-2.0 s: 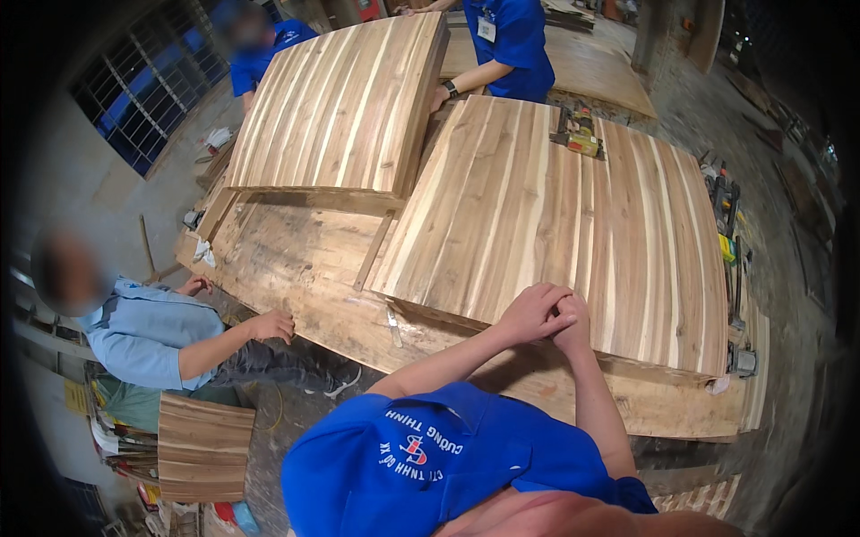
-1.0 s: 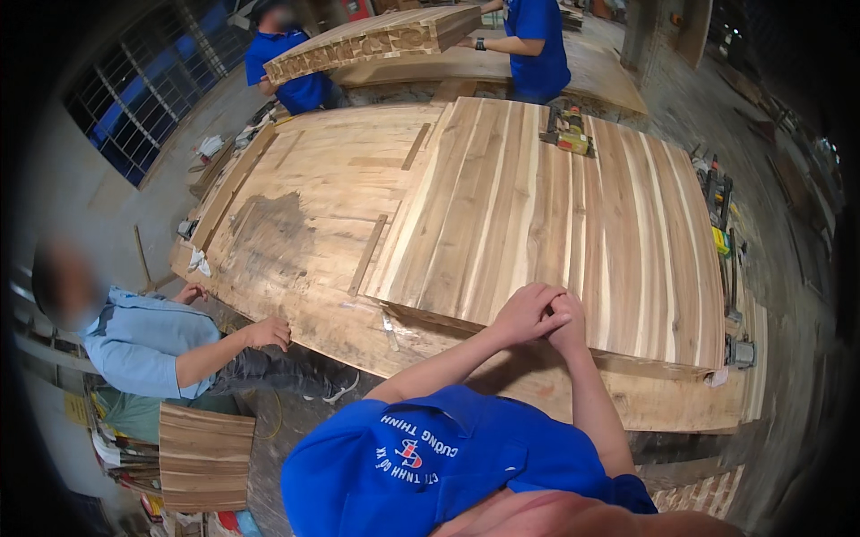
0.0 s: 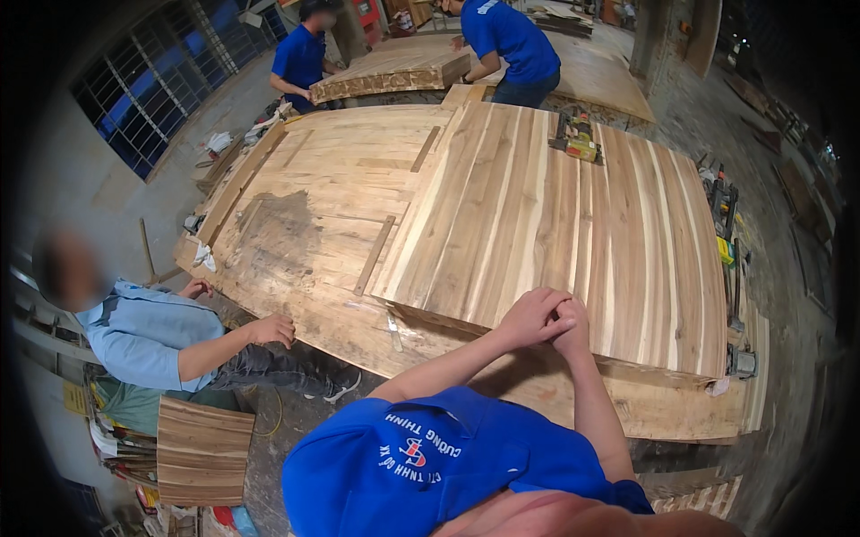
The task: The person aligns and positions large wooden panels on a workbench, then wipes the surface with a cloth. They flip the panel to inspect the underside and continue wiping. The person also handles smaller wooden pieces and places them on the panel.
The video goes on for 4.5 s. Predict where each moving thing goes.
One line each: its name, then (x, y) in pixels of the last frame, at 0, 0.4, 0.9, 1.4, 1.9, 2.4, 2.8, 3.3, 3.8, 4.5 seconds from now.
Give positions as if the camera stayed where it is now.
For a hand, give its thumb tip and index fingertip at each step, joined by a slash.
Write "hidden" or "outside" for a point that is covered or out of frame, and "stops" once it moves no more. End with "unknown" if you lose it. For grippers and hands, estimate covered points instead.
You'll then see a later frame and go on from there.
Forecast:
right hand: (547, 314)/(550, 311) (547, 312)/(550, 310) (547, 313)/(550, 310) (547, 313)/(550, 310) (547, 314)/(550, 309) (544, 315)/(545, 309) (535, 310)/(538, 308) (611, 373)/(611, 373) (662, 505)/(660, 505) (663, 531)/(658, 527)

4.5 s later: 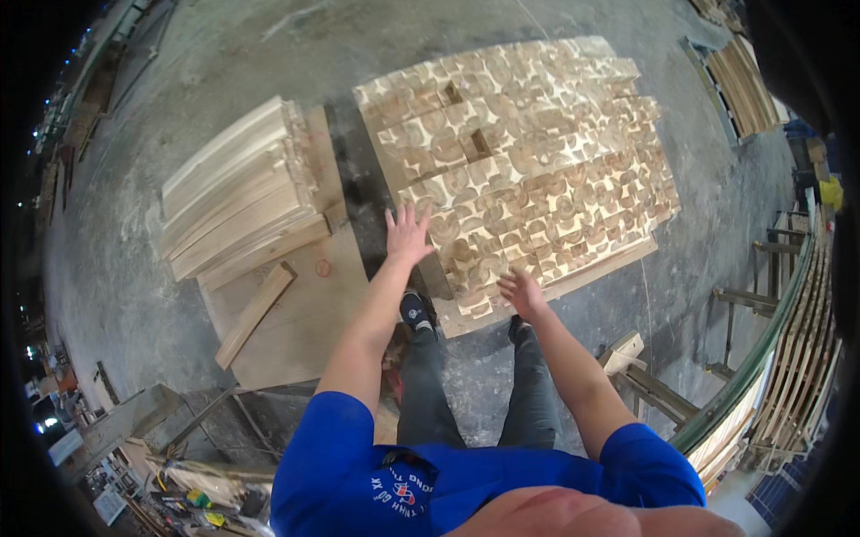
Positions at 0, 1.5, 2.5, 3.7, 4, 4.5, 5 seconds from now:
laminated wooden block beam: (537, 195) (559, 183) (525, 203) outside outside outside outside
laminated wooden block beam: (558, 235) (587, 222) (545, 222) outside (410, 528) outside outside
left hand: (431, 248)/(427, 203) (491, 257)/(479, 221) (484, 274)/(469, 257) outside outside outside outside
right hand: (511, 266)/(504, 268) (576, 247)/(568, 246) (535, 256)/(507, 252) outside outside (324, 524)/(316, 497) outside

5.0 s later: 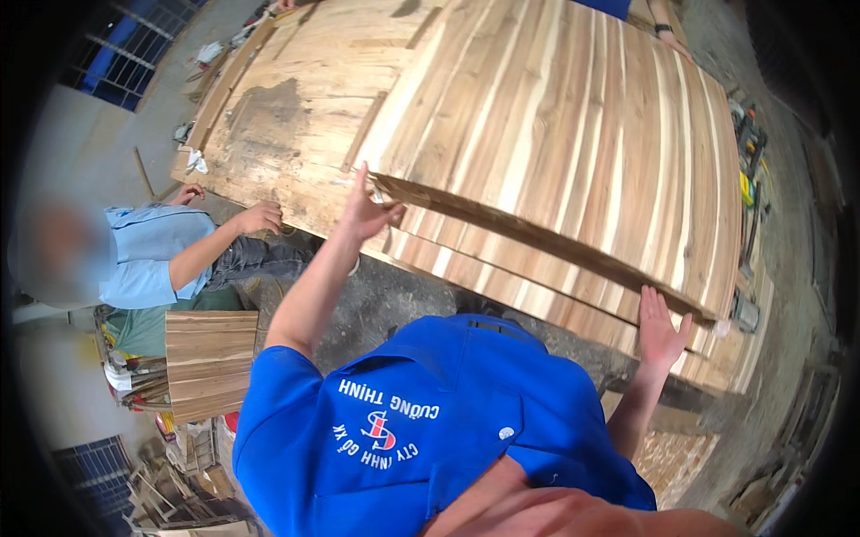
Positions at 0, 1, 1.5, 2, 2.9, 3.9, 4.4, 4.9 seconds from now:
large striped wooden tabletop panel: (564, 141) (569, 108) (591, 61) outside (256, 33) (292, 69) (316, 69) (317, 86)
left hand: (364, 162)/(377, 192) (377, 156)/(391, 162) (318, 89)/(345, 110) (358, 145)/(321, 84) (239, 122)/(214, 119) (242, 133)/(246, 141) (269, 146)/(271, 154) (200, 147)/(190, 137)
right hand: (690, 313)/(659, 294) (684, 287)/(659, 264) (727, 251)/(712, 218) outside (257, 146)/(271, 109) (259, 144)/(267, 127) (287, 156)/(292, 139) (300, 173)/(305, 156)

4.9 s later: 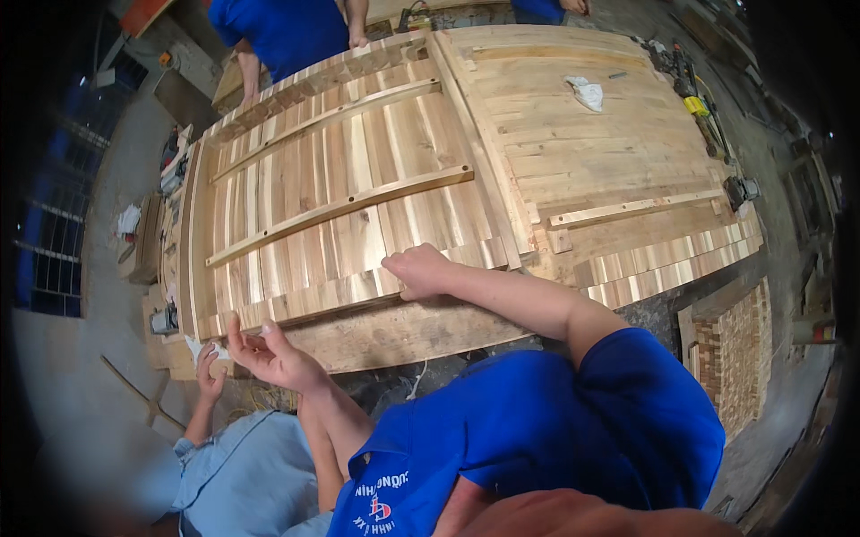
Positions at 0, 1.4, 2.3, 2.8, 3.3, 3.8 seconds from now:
large striped wooden tabletop panel: (336, 188) (363, 154) stops
laminated wooden block beam: (645, 258) (645, 258) (645, 258) (660, 236) (670, 231) (690, 227)
laminated wooden block beam: (656, 282) (656, 282) (656, 282) (671, 261) (682, 262) (702, 263)
small plastic glue bag: hidden (747, 208) (766, 246) (741, 249) (755, 230) (759, 211)
left hand: (270, 323)/(239, 316) (605, 230)/(598, 178) (745, 259)/(755, 232) (736, 253)/(743, 224) (750, 257)/(751, 213) (758, 250)/(759, 208)
right hand: (407, 293)/(400, 271) (747, 202)/(746, 203) (772, 244)/(769, 238) (749, 242)/(744, 240) (759, 220)/(755, 220) (765, 205)/(756, 204)

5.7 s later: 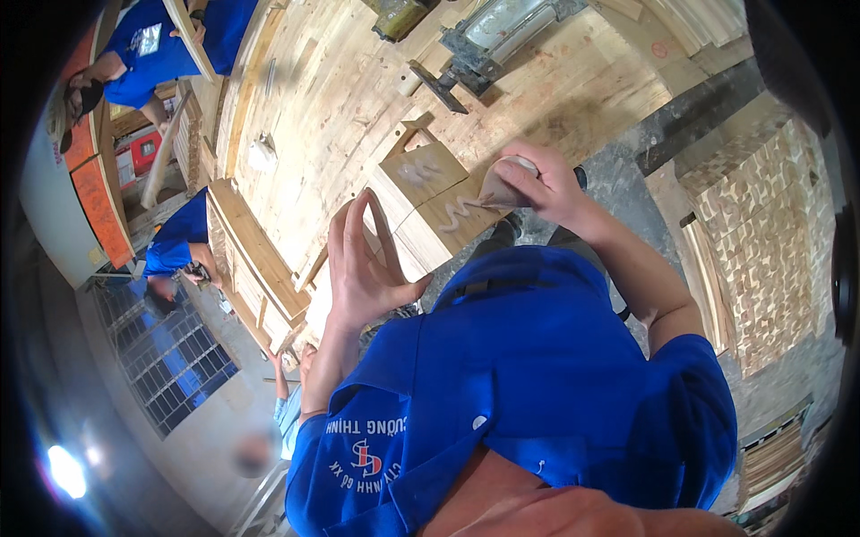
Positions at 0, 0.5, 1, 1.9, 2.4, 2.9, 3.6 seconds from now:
laminated wooden block beam: (356, 235) (378, 246) (358, 271) (344, 247) (347, 243) (349, 242) (349, 251)
laminated wooden block beam: (396, 262) (387, 273) (378, 286) (372, 251) (374, 244) (377, 243) (378, 251)
small plastic glue bag: (508, 183) (615, 86) (291, 180) (332, 311) (324, 317) (310, 320) (315, 312)
left hand: (423, 272)/(363, 193) (489, 217)/(454, 147) (380, 303)/(346, 265) (360, 269)/(355, 251) (363, 268)/(358, 248) (361, 265)/(355, 251) (360, 277)/(350, 264)
right hand: (491, 169)/(489, 163) (620, 77)/(592, 65) (280, 176)/(276, 175) (331, 316)/(332, 305) (325, 321)/(324, 312) (310, 324)/(309, 315) (316, 316)/(312, 307)

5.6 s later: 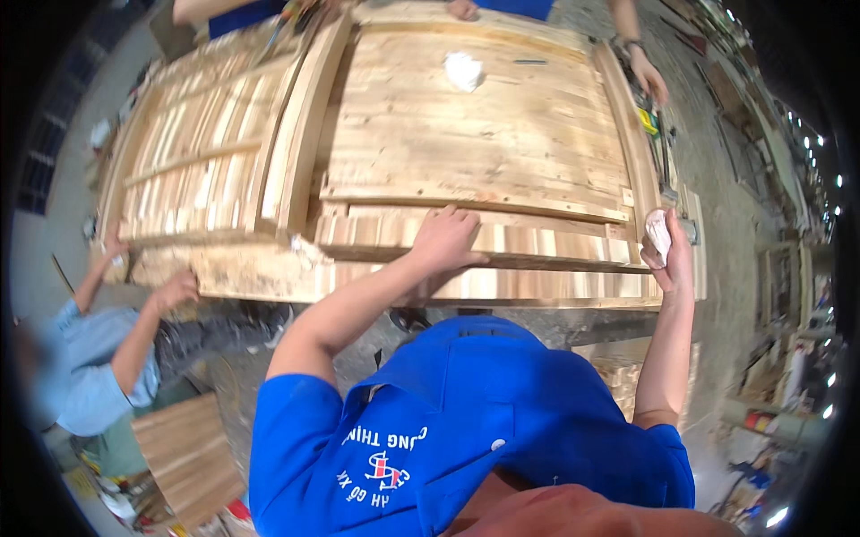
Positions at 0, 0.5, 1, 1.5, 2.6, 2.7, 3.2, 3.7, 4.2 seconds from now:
laminated wooden block beam: (484, 239) (554, 162) (518, 88) (516, 19) stops
laminated wooden block beam: (490, 285) (490, 285) (490, 285) (508, 289) (491, 235) (487, 231) (506, 213) (504, 213) (494, 212)
small plastic glue bag: (657, 238) (727, 305) (729, 353) (713, 319) (730, 325) (722, 320) (721, 341) (713, 299) (657, 222)
left hand: (485, 258)/(472, 226) (471, 186)/(454, 137) (476, 113)/(453, 86) (516, 282)/(523, 231) (507, 254)/(520, 219) (496, 247)/(506, 212) (493, 229)/(507, 193) (482, 232)/(501, 190) (508, 275)/(512, 247)
right hand: (673, 207)/(655, 215) (741, 300)/(733, 294) (742, 354)/(737, 333) (724, 324)/(719, 312) (738, 324)/(733, 314) (735, 331)/(730, 320) (730, 348)/(726, 332) (723, 307)/(716, 294) (670, 216)/(652, 205)

